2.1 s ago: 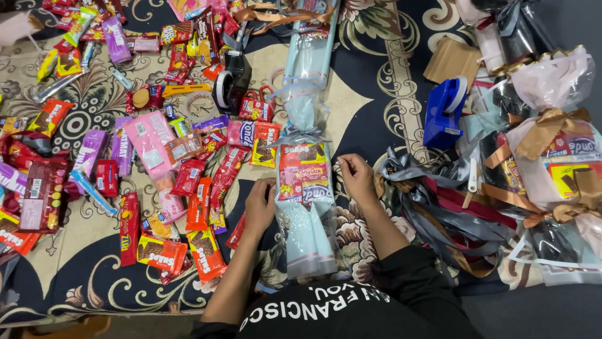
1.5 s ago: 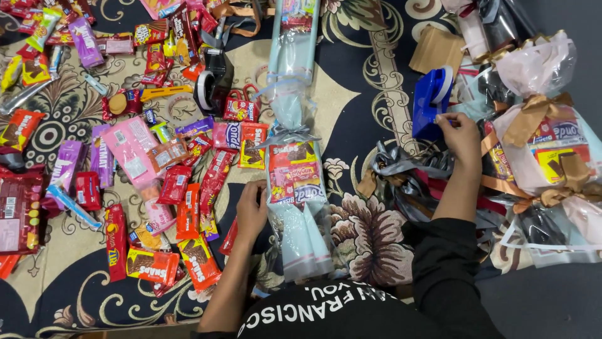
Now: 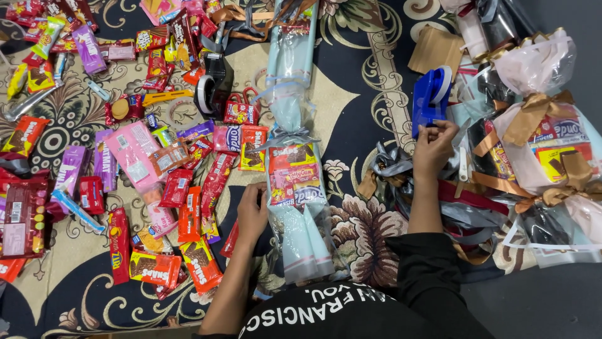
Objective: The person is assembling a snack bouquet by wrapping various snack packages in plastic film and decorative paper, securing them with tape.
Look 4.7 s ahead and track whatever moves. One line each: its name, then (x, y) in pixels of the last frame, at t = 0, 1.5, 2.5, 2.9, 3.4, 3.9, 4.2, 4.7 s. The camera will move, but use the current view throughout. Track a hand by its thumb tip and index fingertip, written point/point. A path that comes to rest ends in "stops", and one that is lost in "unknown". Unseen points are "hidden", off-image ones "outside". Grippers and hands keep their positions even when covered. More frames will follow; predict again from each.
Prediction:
snack bouquet wrapped in clear film and light blue paper with grey ribbon: (294, 179) (297, 180) (297, 180) (293, 180) (299, 179) (293, 182) (298, 189) (303, 192)
left hand: (265, 192)/(267, 189) (275, 198)/(267, 176) (215, 199)/(219, 178) (323, 256)/(322, 243) (306, 224)/(301, 219) (261, 179)/(260, 165) (264, 166)/(266, 154) (287, 175)/(285, 156)
right hand: (422, 127)/(437, 124) (324, 193)/(323, 194) (319, 186)/(320, 182) (291, 149)/(290, 131) (305, 141)/(303, 130) (324, 191)/(335, 198) (345, 156)/(340, 165) (315, 165)/(317, 147)

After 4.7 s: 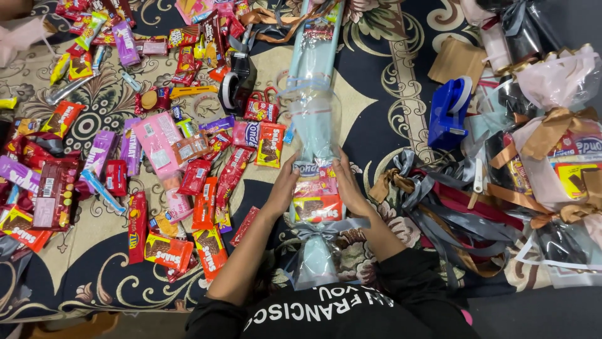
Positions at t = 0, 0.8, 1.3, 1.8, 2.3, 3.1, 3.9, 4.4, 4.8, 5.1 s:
left hand: (301, 169)/(301, 152) (309, 160)/(297, 139) (307, 158)/(308, 149) (313, 161)/(313, 141) (322, 154)/(310, 136) (319, 153)/(306, 135) (329, 145)/(324, 136) (313, 144)/(309, 137) (317, 129)/(287, 99) (315, 117)/(309, 117)
right hand: (329, 161)/(332, 144) (331, 148)/(335, 136) (328, 154)/(329, 148) (330, 157)/(329, 154) (326, 161)/(330, 151) (321, 155)/(326, 148) (311, 157)/(317, 144) (321, 157)/(326, 148) (316, 160)/(321, 148) (316, 162)/(321, 151)

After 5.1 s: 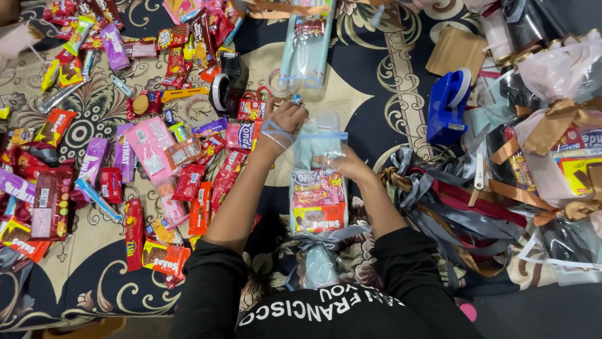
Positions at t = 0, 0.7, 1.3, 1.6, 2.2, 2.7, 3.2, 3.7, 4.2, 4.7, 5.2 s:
left hand: (308, 118)/(302, 118) (271, 119)/(271, 120) (306, 167)/(305, 151) (301, 168)/(300, 152) (298, 172)/(298, 155) (300, 168)/(298, 149) (299, 168)/(300, 150) (299, 164)/(302, 148) (301, 158)/(303, 147) stops
right hand: (310, 164)/(315, 152) (309, 159)/(316, 148) (329, 165)/(324, 149) (321, 160)/(328, 129) (313, 161)/(315, 147) (342, 132)/(329, 133) (320, 143)/(335, 132) (317, 154)/(319, 150) (312, 155)/(317, 153) (314, 154)/(319, 147) (306, 155)/(314, 155)

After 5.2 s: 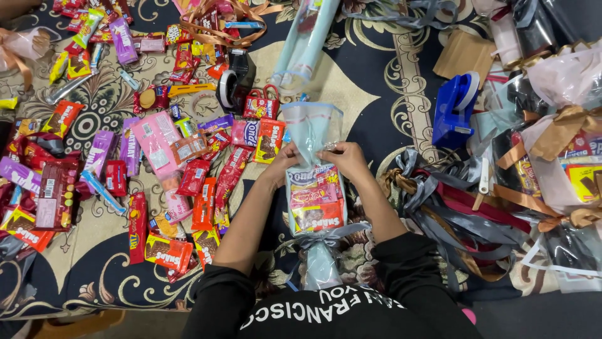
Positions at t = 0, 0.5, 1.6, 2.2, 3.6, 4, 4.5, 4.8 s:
left hand: (310, 160)/(310, 147) (309, 160)/(311, 138) (311, 163)/(306, 159) (313, 162)/(309, 150) (313, 155)/(309, 151) (322, 155)/(317, 152) (303, 158)/(309, 154) (269, 131)/(267, 126)
right hand: (313, 156)/(322, 156) (314, 163)/(324, 163) stops

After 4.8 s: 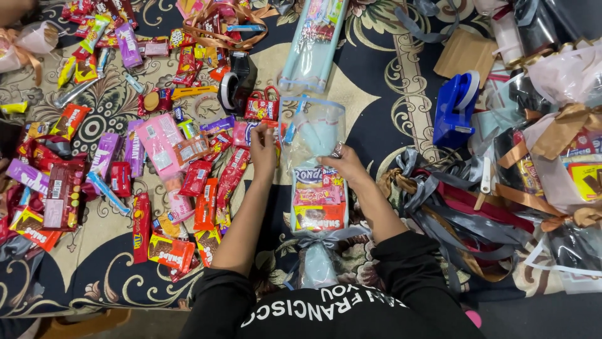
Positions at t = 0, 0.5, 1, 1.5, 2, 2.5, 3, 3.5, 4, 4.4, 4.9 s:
left hand: (268, 131)/(266, 127) (312, 160)/(310, 156) (313, 152)/(310, 150) (308, 159)/(302, 148) (309, 165)/(310, 155) (311, 162)/(314, 151) (316, 162)/(318, 152) (318, 160)/(312, 160) (317, 157)/(318, 148) (314, 155)/(308, 154) (309, 154)/(304, 155)
right hand: (314, 165)/(319, 155) (313, 158)/(317, 152) (319, 154)/(322, 157) (319, 157)/(325, 154) (317, 158)/(324, 153) (321, 159)/(323, 156) (325, 142)/(324, 130) (267, 116)/(282, 118) (317, 141)/(315, 132) (309, 149)/(310, 146) (308, 158)/(303, 146)

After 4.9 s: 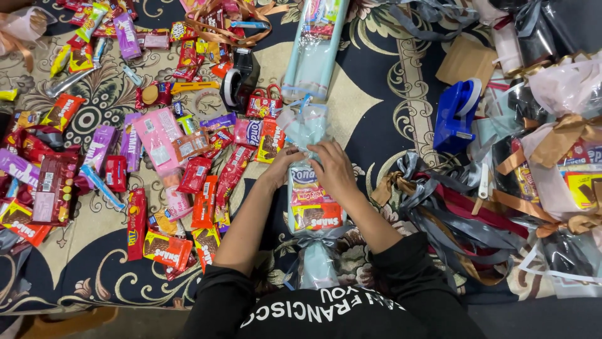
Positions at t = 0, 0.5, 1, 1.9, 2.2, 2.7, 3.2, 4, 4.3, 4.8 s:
right hand: (310, 160)/(306, 147) (324, 151)/(321, 145) (312, 106)/(310, 100) (322, 138)/(329, 139) (318, 159)/(322, 155) (319, 159)/(321, 155) (310, 162)/(323, 159) (319, 158)/(321, 159) (327, 136)/(329, 135) (394, 160)/(394, 156)

